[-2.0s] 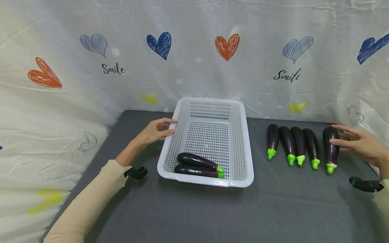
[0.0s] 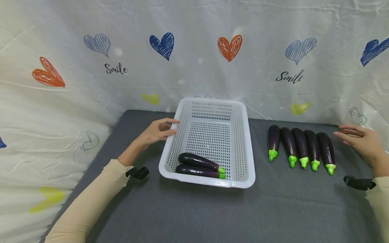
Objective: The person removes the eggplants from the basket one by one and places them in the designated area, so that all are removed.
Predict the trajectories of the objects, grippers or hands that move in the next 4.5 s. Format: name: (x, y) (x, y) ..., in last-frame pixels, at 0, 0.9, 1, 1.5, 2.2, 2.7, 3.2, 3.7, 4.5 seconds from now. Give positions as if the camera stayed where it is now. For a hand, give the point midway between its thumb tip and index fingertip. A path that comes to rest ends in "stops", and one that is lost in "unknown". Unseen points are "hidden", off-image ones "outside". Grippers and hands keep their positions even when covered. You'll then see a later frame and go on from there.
right hand: (335, 131) (304, 113) (301, 112) (281, 113) (247, 119) (228, 121) (212, 127) (196, 120) (182, 128)

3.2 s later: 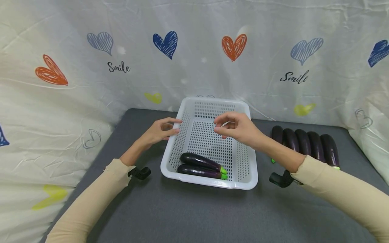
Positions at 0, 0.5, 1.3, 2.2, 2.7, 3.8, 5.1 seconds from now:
right hand: (214, 127) (199, 120) (185, 128) (180, 146) (180, 145) (190, 144) (194, 157)

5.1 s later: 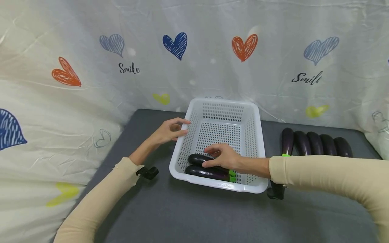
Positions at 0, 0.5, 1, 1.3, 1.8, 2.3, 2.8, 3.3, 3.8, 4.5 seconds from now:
purple eggplant with green stem: (208, 162) (209, 160) (215, 148) (219, 142) (230, 138) (239, 137) (243, 138) (248, 138) (256, 138) (282, 138)
right hand: (202, 159) (201, 158) (208, 145) (214, 137) (229, 131) (242, 124) (246, 122) (251, 121) (261, 122) (290, 123)

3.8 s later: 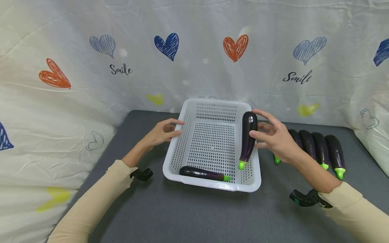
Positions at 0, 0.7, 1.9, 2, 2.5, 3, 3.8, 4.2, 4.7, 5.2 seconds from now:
purple eggplant with green stem: (248, 138) (279, 137) (322, 151) (324, 151) (348, 156) (362, 158) (356, 157) (354, 156) (352, 157) (349, 157)
right hand: (253, 122) (281, 122) (323, 137) (325, 138) (347, 140) (362, 140) unknown

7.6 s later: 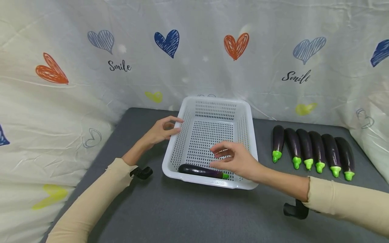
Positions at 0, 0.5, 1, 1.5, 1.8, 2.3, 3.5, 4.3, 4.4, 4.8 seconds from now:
purple eggplant with green stem: (202, 171) (202, 171) (202, 171) (198, 171) (198, 171) (199, 169) (218, 145) (230, 142) (230, 142) (233, 143)
right hand: (210, 158) (198, 161) (192, 162) (188, 164) (186, 166) (186, 166) (212, 133) (230, 126) (231, 125) (236, 124)

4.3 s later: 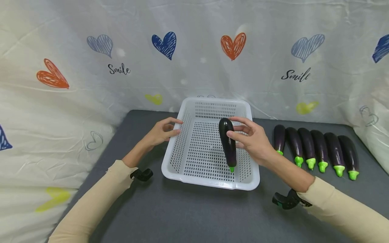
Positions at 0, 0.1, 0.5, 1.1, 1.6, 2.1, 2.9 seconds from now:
purple eggplant with green stem: (228, 142) (228, 143) (232, 143) (233, 142) (237, 137) (246, 132) (273, 130)
right hand: (228, 126) (229, 125) (234, 124) (237, 123) (241, 118) (251, 113) (279, 112)

